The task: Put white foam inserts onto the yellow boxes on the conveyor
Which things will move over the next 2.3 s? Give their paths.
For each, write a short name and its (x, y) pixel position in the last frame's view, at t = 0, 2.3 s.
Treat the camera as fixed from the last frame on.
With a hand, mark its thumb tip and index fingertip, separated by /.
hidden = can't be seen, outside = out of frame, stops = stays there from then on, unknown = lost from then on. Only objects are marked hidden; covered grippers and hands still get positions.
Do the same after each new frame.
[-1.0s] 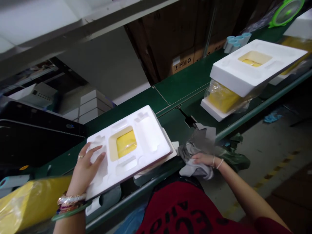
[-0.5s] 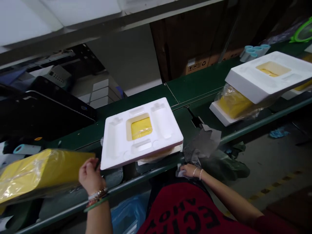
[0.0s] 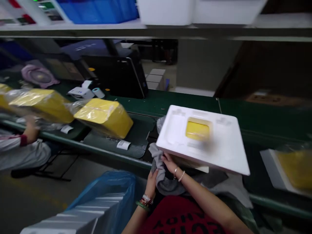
grey cloth: (163, 172) (132, 67)
left hand: (158, 168)/(158, 165) (134, 67)/(138, 66)
right hand: (162, 158)/(159, 155) (168, 155)/(168, 157)

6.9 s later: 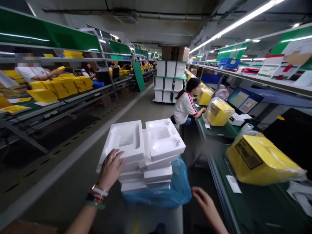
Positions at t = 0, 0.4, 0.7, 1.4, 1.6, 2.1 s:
stack of white foam inserts: (144, 156) (140, 156) (154, 130) (152, 145) (151, 145) (146, 145)
left hand: (124, 160)/(124, 154) (153, 151)/(151, 146) unknown
right hand: (194, 195)/(192, 192) (186, 141)/(185, 139) (178, 148)/(174, 144) (185, 136)/(181, 135) (186, 135)/(182, 134) (182, 140)/(180, 139)

